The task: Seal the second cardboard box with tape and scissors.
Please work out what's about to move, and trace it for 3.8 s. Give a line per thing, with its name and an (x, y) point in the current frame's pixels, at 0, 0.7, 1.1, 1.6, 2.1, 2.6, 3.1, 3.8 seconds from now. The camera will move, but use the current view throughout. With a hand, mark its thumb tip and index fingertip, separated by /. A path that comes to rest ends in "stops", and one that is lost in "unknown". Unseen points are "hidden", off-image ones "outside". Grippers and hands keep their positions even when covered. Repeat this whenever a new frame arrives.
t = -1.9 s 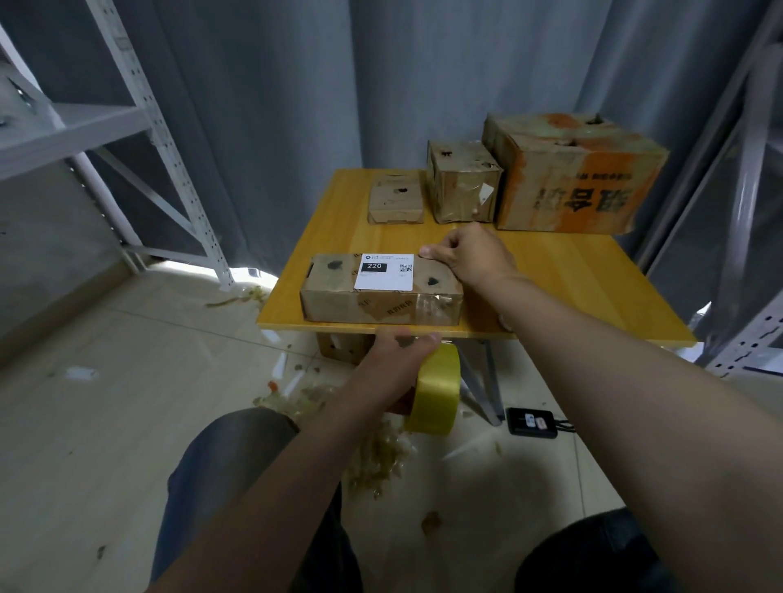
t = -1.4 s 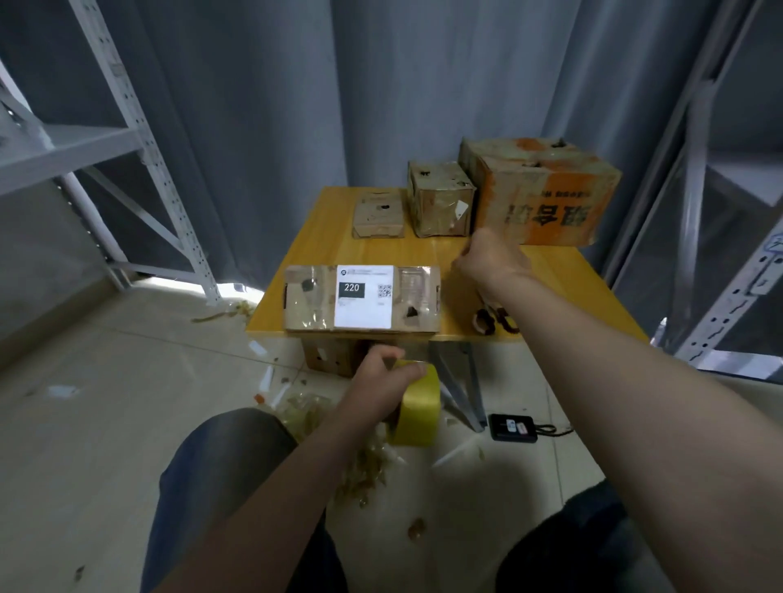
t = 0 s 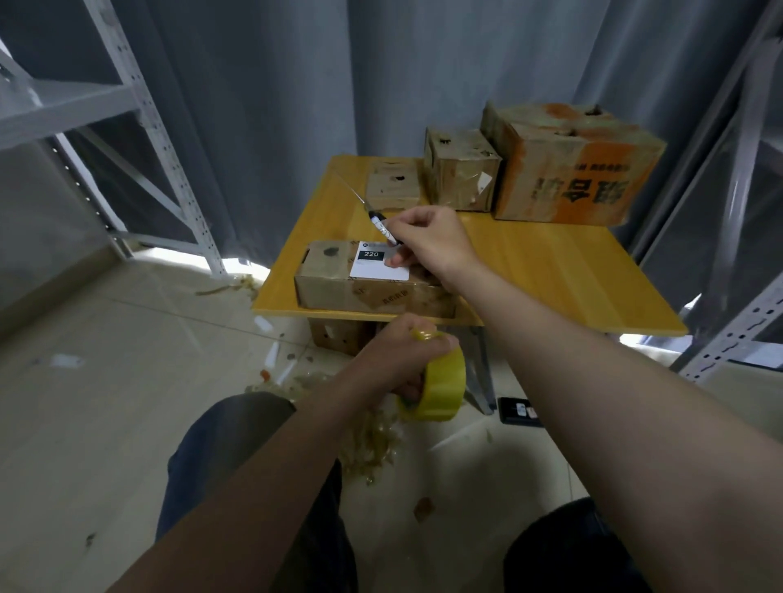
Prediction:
yellow tape roll: (437, 379) (421, 409) (420, 409) (421, 409) (418, 408) (414, 411) (430, 433) (431, 428)
black-handled scissors: (372, 214) (379, 213) (435, 254) (511, 349) (474, 332) (473, 336) (508, 323) (518, 278)
left hand: (456, 335)/(441, 330) (435, 349)/(436, 353) (433, 347)/(439, 357) (437, 341)/(425, 356) (436, 340)/(432, 355) (433, 347)/(428, 360) (458, 385)/(444, 394) (463, 390)/(450, 395)
right hand: (388, 226)/(387, 234) (390, 221)/(392, 229) (426, 283)/(446, 282) (523, 384)/(533, 364) (485, 356)/(498, 346) (482, 359)/(496, 349) (511, 350)/(521, 333) (524, 270)/(535, 270)

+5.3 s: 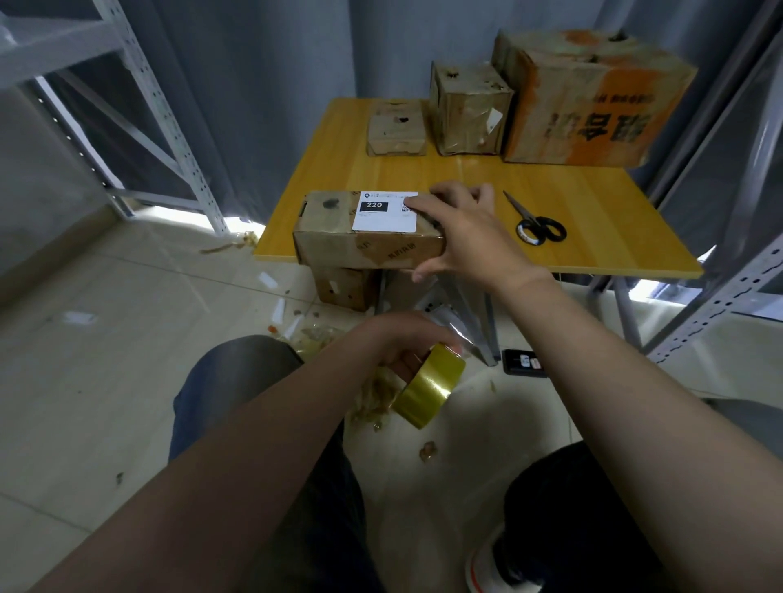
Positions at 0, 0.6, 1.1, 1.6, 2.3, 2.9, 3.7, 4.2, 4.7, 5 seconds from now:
long cardboard box with white label: (371, 229) (373, 221) (381, 214) stops
yellow tape roll: (428, 385) (436, 379) (404, 303) (406, 301) (407, 274) (417, 290) (416, 309) (432, 319) stops
left hand: (462, 348)/(452, 356) (465, 332)/(468, 338) (420, 241)/(432, 239) (423, 236)/(430, 243) (421, 209)/(418, 209) (438, 235)/(435, 238) (452, 265)/(446, 258) (444, 252)/(449, 276) (443, 249)/(441, 275) (447, 253)/(439, 274)
right hand: (415, 278)/(411, 198) (415, 271)/(413, 189) (401, 213)/(407, 227) (410, 195)/(407, 193) (413, 174)/(425, 182) (422, 190)/(433, 200) (449, 154)/(456, 167) (456, 130)/(466, 149) (445, 170)/(456, 175) (440, 183)/(450, 191)

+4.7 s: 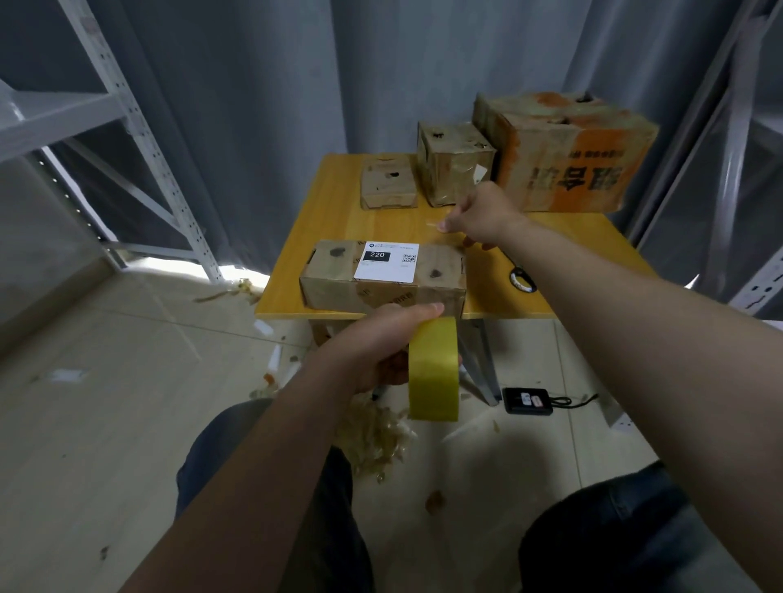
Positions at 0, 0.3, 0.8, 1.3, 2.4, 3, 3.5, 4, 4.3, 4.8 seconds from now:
long cardboard box with white label: (383, 276) (383, 276) (383, 276) (383, 276) (390, 287) (383, 265) (388, 230) (394, 235) (393, 235) (388, 249)
yellow tape roll: (433, 368) (438, 368) (439, 372) (443, 370) (445, 367) (446, 306) (454, 213) (457, 258) (456, 269) (451, 242)
left hand: (443, 305)/(442, 329) (446, 309)/(440, 326) (449, 317)/(439, 329) (447, 313)/(446, 332) (387, 328)/(401, 261) (386, 284)/(387, 230) (411, 233)/(408, 188) (413, 227)/(408, 192) (412, 222)/(407, 193) (406, 217)/(391, 217)
right hand: (438, 226)/(449, 230) (434, 236)/(444, 244) (428, 230)/(429, 212) (447, 206)/(450, 222) (430, 325)/(435, 338) (449, 255)/(436, 287) (453, 169)/(441, 193) (449, 211)/(446, 240) (447, 221)/(449, 246) (449, 211)/(438, 223)

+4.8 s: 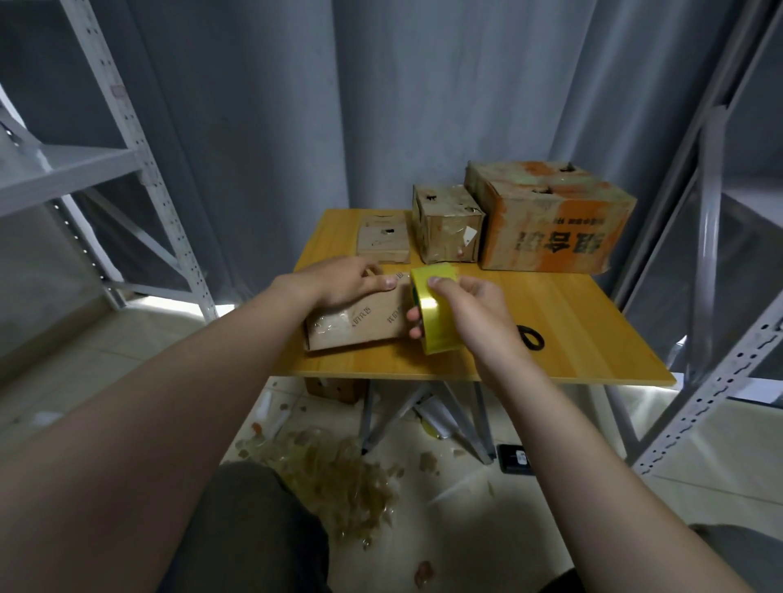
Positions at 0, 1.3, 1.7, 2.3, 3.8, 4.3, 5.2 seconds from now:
long cardboard box with white label: (377, 311) (375, 307) (374, 311) (372, 308) (373, 296) (373, 292) (374, 289)
yellow tape roll: (437, 308) (439, 330) (438, 344) (443, 312) (432, 320) (430, 325) (426, 278)
left hand: (396, 278)/(382, 276) (403, 324)/(385, 272) (402, 323)/(386, 271) (407, 295)/(392, 300) (400, 276)/(395, 267) (401, 265)/(396, 260) (399, 286)/(409, 257)
right hand: (434, 279)/(425, 289) (449, 279)/(436, 315) (445, 293)/(438, 325) (445, 274)/(435, 294) (431, 273)/(429, 305) (428, 278)/(428, 307) (422, 231)/(415, 261)

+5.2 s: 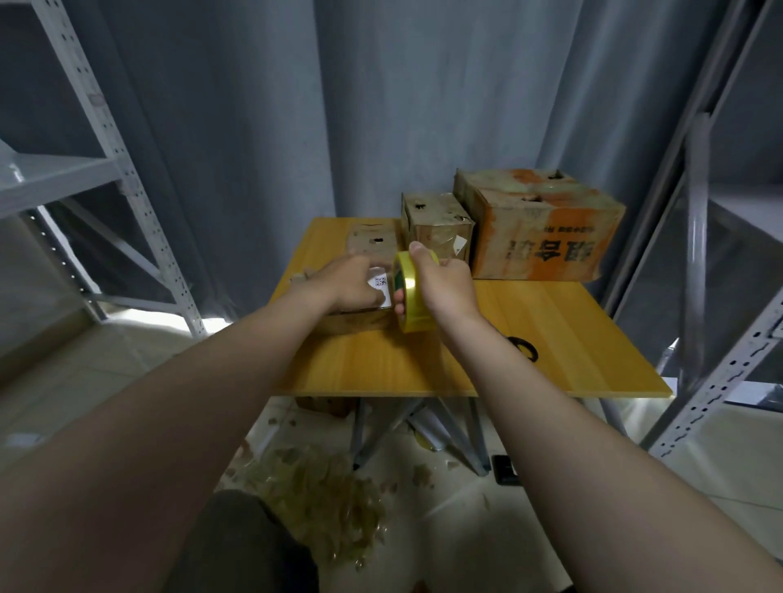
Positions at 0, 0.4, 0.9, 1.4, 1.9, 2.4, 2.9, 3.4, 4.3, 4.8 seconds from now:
long cardboard box with white label: (362, 302) (366, 299) (363, 304) (365, 329) (367, 353) stops
yellow tape roll: (415, 291) (413, 277) (416, 344) (416, 389) (425, 441) (413, 475) (412, 465) (421, 457) (416, 467) (411, 468)
black-handled scissors: (516, 346) (516, 346) (516, 346) (516, 346) (516, 346) (516, 346) (516, 346) (516, 346) (462, 365) (505, 435)
left hand: (387, 298)/(397, 268) (387, 306)/(385, 282) (383, 306)/(383, 279) (386, 335)/(388, 303) (389, 362)/(391, 326) (386, 359)/(390, 324) (380, 386)/(373, 384) (428, 409)/(426, 402) (421, 411)/(423, 407) (421, 412)/(420, 405)
right hand: (410, 243)/(403, 274) (411, 244)/(394, 277) (415, 291)/(411, 326) (413, 335)/(404, 368) (422, 393)/(412, 418) (421, 422)/(406, 452) (421, 415)/(408, 439) (478, 370)/(477, 404) (462, 389)/(463, 393) (513, 470)/(513, 434)

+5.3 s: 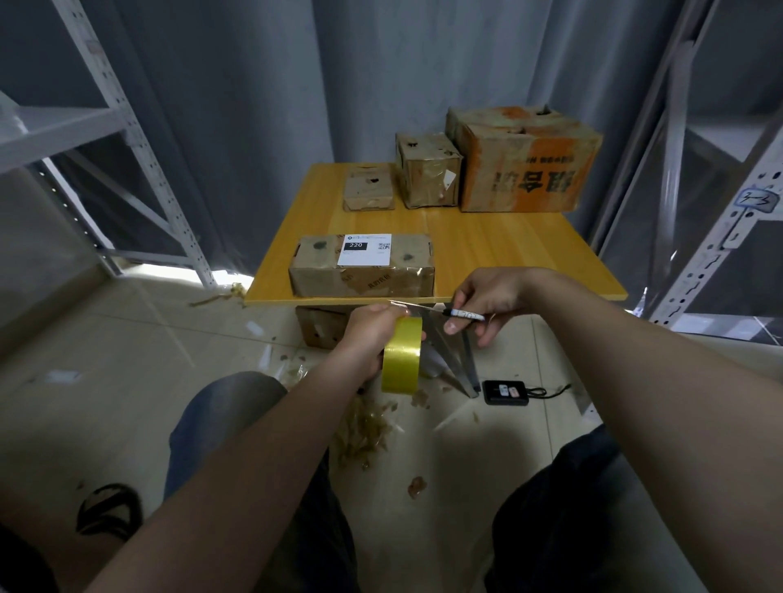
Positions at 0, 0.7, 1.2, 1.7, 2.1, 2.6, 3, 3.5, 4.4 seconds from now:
yellow tape roll: (401, 355) (401, 355) (408, 382) (421, 390) (418, 380) (406, 380) (397, 379) (400, 282) (414, 256)
black-handled scissors: (443, 309) (442, 309) (451, 328) (486, 243) (477, 270) (474, 273) stops
left hand: (411, 312)/(412, 311) (411, 312)/(410, 310) (418, 341)/(419, 346) (436, 348)/(430, 356) (435, 334)/(431, 347) (421, 333)/(423, 346) (414, 330)/(416, 343) (398, 236)/(407, 232) (406, 195)/(405, 192)
right hand: (450, 334)/(458, 323) (449, 333)/(466, 325) (461, 351)/(473, 331) (465, 251)/(497, 246) (475, 273)/(495, 267) (399, 212)/(408, 220) (376, 293)/(381, 237) (396, 193)/(394, 219) (417, 192)/(424, 203)

